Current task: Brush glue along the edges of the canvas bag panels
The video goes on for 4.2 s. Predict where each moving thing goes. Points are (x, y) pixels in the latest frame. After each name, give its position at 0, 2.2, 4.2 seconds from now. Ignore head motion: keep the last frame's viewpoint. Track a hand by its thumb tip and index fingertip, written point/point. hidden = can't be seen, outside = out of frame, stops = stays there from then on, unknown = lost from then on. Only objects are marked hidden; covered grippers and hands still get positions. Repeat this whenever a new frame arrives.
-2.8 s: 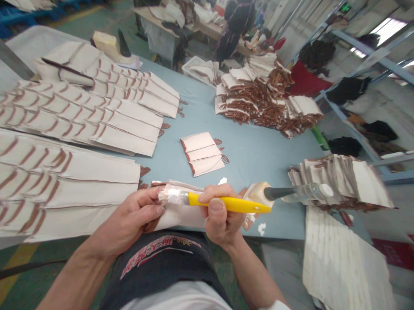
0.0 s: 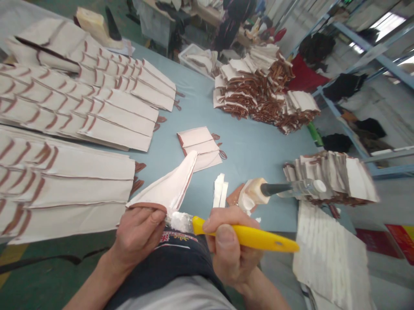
yellow-handled glue brush: (226, 232) (207, 129) (210, 146)
cream canvas bag with brown trim: (167, 188) (187, 130) (165, 92)
left hand: (153, 213)/(169, 220) (176, 101)/(179, 106) (184, 119)/(179, 117)
right hand: (213, 229)/(199, 233) (202, 131)/(196, 129) (199, 151)/(198, 146)

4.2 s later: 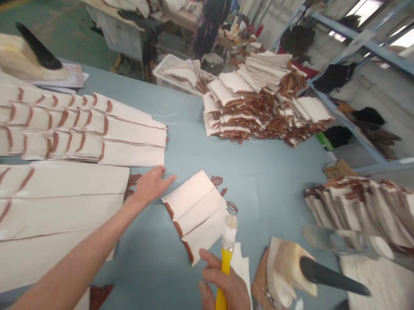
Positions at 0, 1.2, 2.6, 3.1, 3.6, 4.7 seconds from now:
cream canvas bag with brown trim: (197, 214) (197, 270) (166, 292) (168, 267) stops

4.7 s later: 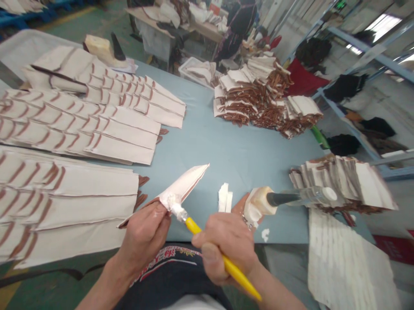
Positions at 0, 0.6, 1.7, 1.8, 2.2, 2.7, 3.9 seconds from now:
yellow-handled glue brush: (207, 243) (204, 251) (228, 204) (222, 214) (221, 207) hidden (218, 185)
cream canvas bag with brown trim: (175, 192) (178, 189) (178, 199) (181, 201) (182, 218) (183, 230) (186, 233)
left hand: (166, 210)/(175, 214) (167, 209)/(173, 221) (168, 202)/(172, 198) (170, 203)/(173, 198) (178, 220)/(181, 210) (177, 229)/(178, 211) (171, 252)/(174, 265)
right hand: (215, 243)/(200, 253) (211, 246)/(196, 258) (245, 188)/(227, 209) (234, 195)/(218, 215) (232, 203)/(214, 216) unknown

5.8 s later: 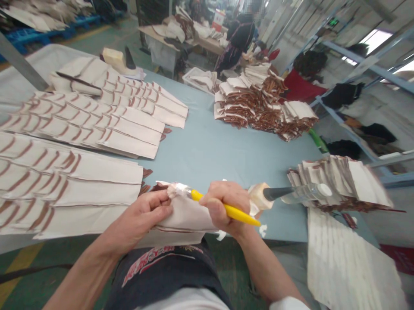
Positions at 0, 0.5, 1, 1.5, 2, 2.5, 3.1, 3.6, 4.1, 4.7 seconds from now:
yellow-handled glue brush: (212, 204) (209, 182) (223, 167) (204, 243) (214, 225) (215, 199) (208, 173) (198, 173) (217, 168) (210, 233)
cream canvas bag with brown trim: (182, 214) (186, 212) (184, 199) (174, 213) (165, 196) (182, 206) (183, 211) (182, 204) (183, 195) (169, 201)
left hand: (183, 207)/(187, 207) (183, 208)/(192, 205) (179, 213)/(181, 227) (170, 213)/(173, 225) (168, 209)/(170, 223) (177, 205)/(176, 212) (176, 207)/(174, 206) (174, 201)/(179, 198) (172, 211)/(178, 222) (169, 211)/(178, 219)
right hand: (211, 199)/(203, 214) (203, 173)/(197, 179) (223, 165)/(216, 163) (196, 237)/(189, 243) (197, 228)/(186, 232) (217, 188)/(203, 202) (205, 171)/(195, 179) (193, 169)/(188, 171) (214, 166)/(208, 167) (205, 223)/(191, 232)

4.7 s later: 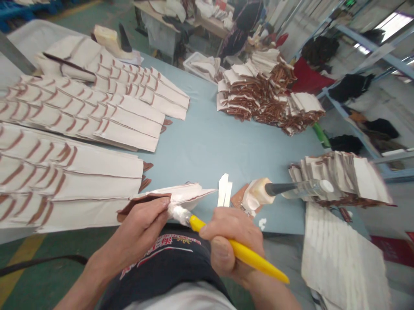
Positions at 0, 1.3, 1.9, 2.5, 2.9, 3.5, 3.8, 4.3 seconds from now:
yellow-handled glue brush: (220, 239) (203, 208) (240, 234) (208, 230) (205, 232) (211, 200) (230, 197) (222, 161)
cream canvas bag with brown trim: (171, 199) (176, 211) (189, 218) (177, 186) (174, 184) (178, 195) (182, 205) (177, 181)
left hand: (172, 209)/(181, 217) (177, 215)/(178, 202) (177, 216)/(178, 208) (170, 209)/(176, 222) (168, 212)/(166, 226) unknown
right hand: (214, 229)/(198, 236) (206, 209)/(194, 214) (230, 247)/(217, 229) (202, 222)/(193, 230) (203, 227)/(189, 234) (221, 195)/(205, 199) (238, 201)/(219, 201) (217, 162)/(207, 157)

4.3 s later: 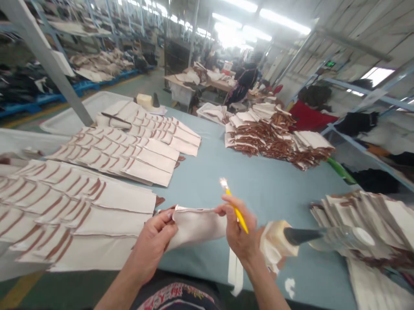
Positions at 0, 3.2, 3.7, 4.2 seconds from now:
yellow-handled glue brush: (234, 205) hidden hidden (227, 248)
cream canvas bag with brown trim: (194, 226) (193, 140) (196, 135) (196, 135)
left hand: (183, 227)/(184, 226) (188, 127)/(185, 127) (208, 155)/(206, 157) (224, 222)/(218, 228)

